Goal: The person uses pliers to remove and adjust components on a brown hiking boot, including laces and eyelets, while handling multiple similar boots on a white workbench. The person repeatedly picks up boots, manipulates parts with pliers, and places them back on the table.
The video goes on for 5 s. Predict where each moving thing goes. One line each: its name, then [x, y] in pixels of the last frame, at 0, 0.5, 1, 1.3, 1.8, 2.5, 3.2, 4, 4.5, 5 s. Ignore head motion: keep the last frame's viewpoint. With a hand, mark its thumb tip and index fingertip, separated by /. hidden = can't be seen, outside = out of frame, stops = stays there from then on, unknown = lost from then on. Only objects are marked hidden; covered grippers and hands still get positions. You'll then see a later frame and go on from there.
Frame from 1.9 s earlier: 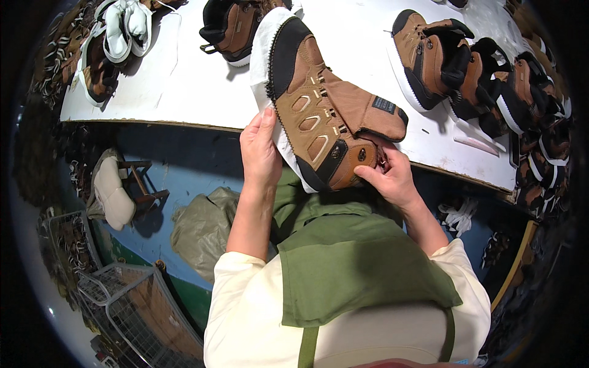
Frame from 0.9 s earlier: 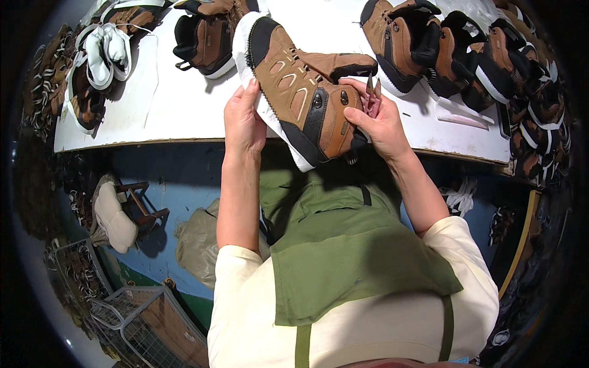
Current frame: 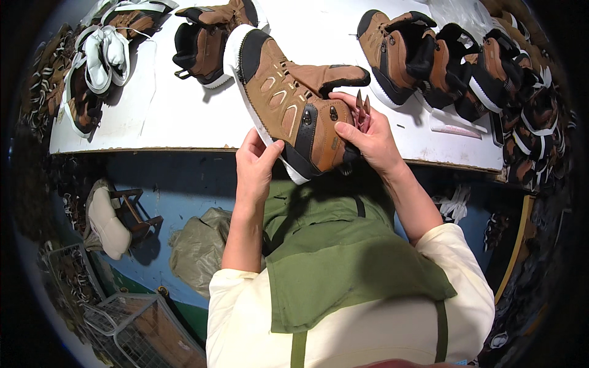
brown hiking boot: [294, 106] [292, 109] [281, 108] [279, 109] [280, 108] [287, 105] [294, 105] [293, 104] [297, 111] [296, 106]
small red-handled snips (pliers): [363, 110] [361, 124] [349, 150] [347, 152] [346, 144] [316, 107] [316, 104] [313, 102] [327, 91] [394, 104]
left hand: [281, 140]/[278, 123] [270, 143]/[255, 126] [296, 133]/[291, 127] [293, 133]/[288, 132] [286, 126]/[282, 129] [289, 99]/[283, 106] [298, 97]/[289, 103] [300, 98]/[290, 99] [282, 90]/[281, 94] [238, 207]/[237, 210]
right hand: [336, 126]/[330, 98] [333, 138]/[329, 107] [320, 157]/[320, 121] [320, 162]/[319, 125] [321, 154]/[318, 116] [322, 119]/[326, 104] [319, 112]/[331, 108] [317, 106]/[327, 106] [333, 101]/[338, 95] [379, 97]/[371, 113]

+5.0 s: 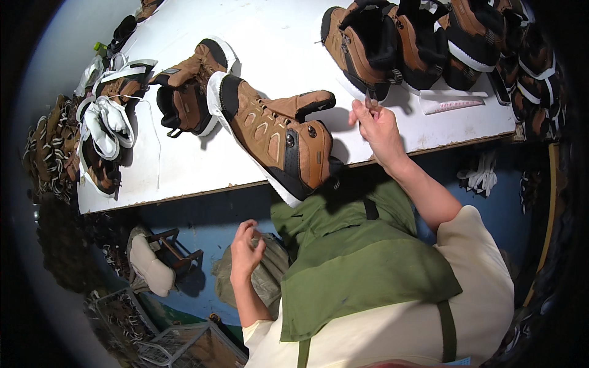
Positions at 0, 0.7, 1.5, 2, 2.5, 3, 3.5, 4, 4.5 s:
brown hiking boot: [276, 136] [275, 137] [266, 150] [265, 151] [266, 150] [266, 150] [270, 143] [297, 126] [290, 122]
small red-handled snips (pliers): [371, 103] [327, 106] [342, 144] [342, 141] [338, 126] [335, 121] [338, 106] [368, 106] [375, 126]
left hand: [257, 233]/[257, 236] [267, 155]/[254, 142] [263, 186]/[254, 159] [264, 188]/[255, 160] [262, 182]/[254, 155] [259, 176]/[252, 151] [244, 159]/[249, 138] [264, 126]/[283, 103] [266, 116]/[285, 93]
right hand: [353, 102]/[351, 120] [309, 108]/[311, 97] [315, 144]/[315, 125] [318, 143]/[315, 131] [314, 136]/[314, 127] [315, 129]/[309, 128] [315, 114]/[308, 94] [337, 109]/[331, 76] [338, 145]/[340, 89]

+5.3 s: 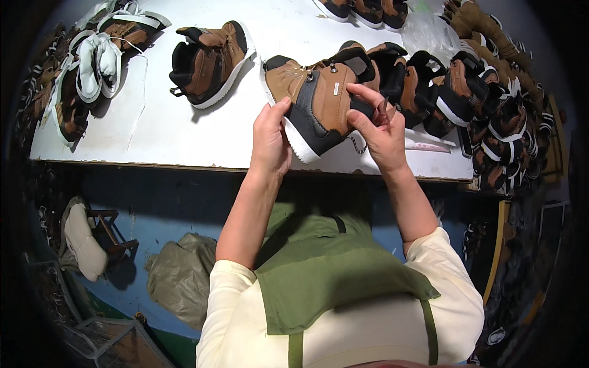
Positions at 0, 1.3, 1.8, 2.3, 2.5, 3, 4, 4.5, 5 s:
brown hiking boot: [318, 101] [281, 65] [300, 69] [329, 94] stops
brown hiking boot: [210, 64] [210, 64] [210, 64] [210, 64] [210, 56] [226, 91] [221, 167] [242, 187] [241, 185]
small red-handled snips (pliers): [384, 112] [279, 7] [317, 58] [329, 139] [333, 171] [281, 103] [293, 173] [277, 118] [293, 120]
left hand: [283, 97]/[294, 93] [245, 81]/[267, 65] [273, 81]/[290, 78] [224, 86]/[219, 79] [207, 82]/[190, 65] [246, 136]/[242, 137] [189, 145]/[203, 133] [199, 165]/[202, 152] [187, 174]/[187, 160]
right hand: [347, 114]/[347, 86] [254, 28]/[253, 25] [307, 64]/[293, 51] [328, 125]/[324, 112] [315, 143]/[312, 134] [251, 118]/[266, 82] [304, 179]/[284, 159] [264, 135]/[253, 136] [269, 134]/[259, 125]

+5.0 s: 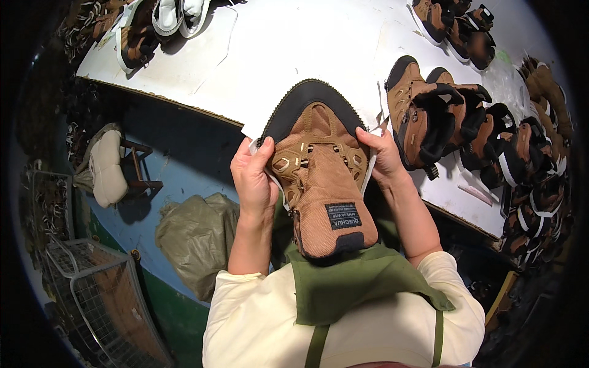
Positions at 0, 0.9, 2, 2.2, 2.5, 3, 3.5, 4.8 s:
brown hiking boot: [319, 170] [324, 168] [320, 171] [320, 171] [318, 172] [311, 172] [313, 173] [328, 158]
small red-handled snips (pliers): [382, 126] [376, 127] [391, 127] [391, 127] [389, 126] [378, 119] [376, 117] [375, 101]
left hand: [265, 140]/[267, 126] [262, 133]/[282, 130] [264, 132]/[284, 125] [262, 133]/[283, 125] [262, 134]/[283, 124] [260, 136]/[281, 128] [265, 135]/[288, 129] [299, 134]/[298, 125]
right hand: [356, 130]/[347, 118] [356, 130]/[348, 130] [366, 132]/[359, 127] [368, 131]/[358, 125] [365, 129]/[354, 131] [354, 121]/[342, 124] [355, 117]/[343, 126] [355, 104]/[348, 114]

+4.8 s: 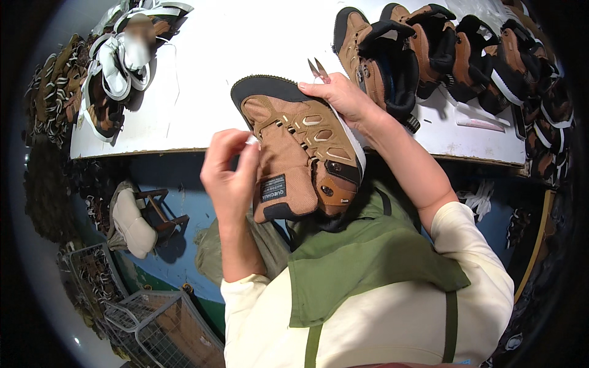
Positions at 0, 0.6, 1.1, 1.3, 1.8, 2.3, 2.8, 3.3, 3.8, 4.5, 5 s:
brown hiking boot: [299, 149] [307, 155] [309, 158] [310, 158] [308, 160] [305, 164] stops
small red-handled snips (pliers): [320, 73] [317, 87] [316, 91] [316, 92] [311, 92] [312, 104] [325, 142] [317, 146] stops
left hand: [250, 144]/[247, 135] [305, 157]/[300, 155] [297, 158]/[294, 153] [301, 161]/[298, 153] [298, 159]/[297, 154] [291, 160]/[287, 156] [281, 159]/[276, 158] stops
right hand: [299, 86]/[300, 98] [297, 102]/[304, 117] [298, 106]/[308, 120] [298, 104]/[305, 118] [294, 107]/[303, 119] [303, 115]/[309, 112] [330, 152]/[329, 128] [326, 156]/[325, 136] stops

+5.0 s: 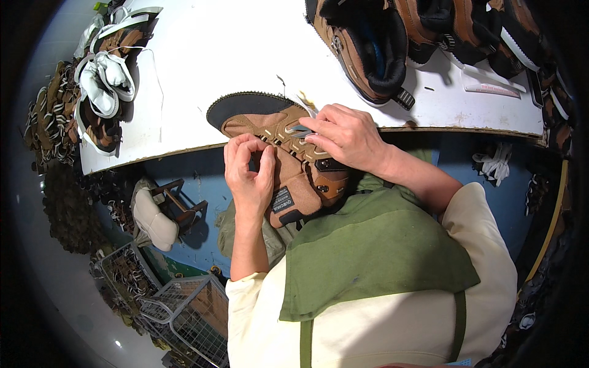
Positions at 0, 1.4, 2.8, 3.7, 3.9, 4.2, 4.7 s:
small red-handled snips (pliers): [302, 131] [316, 121] [296, 134] [295, 134] [294, 134] [294, 135] [317, 112]
left hand: [269, 149]/[262, 148] [276, 150]/[265, 146] [280, 144]/[279, 140] [280, 145]/[277, 141] [280, 146]/[278, 141] [280, 145]/[279, 141] [257, 144]/[254, 143]
right hand: [311, 138]/[306, 121] [311, 129]/[303, 109] [306, 143]/[301, 123] [307, 135]/[295, 125] [305, 136]/[296, 125] [303, 136]/[295, 125] [312, 123]/[311, 103]

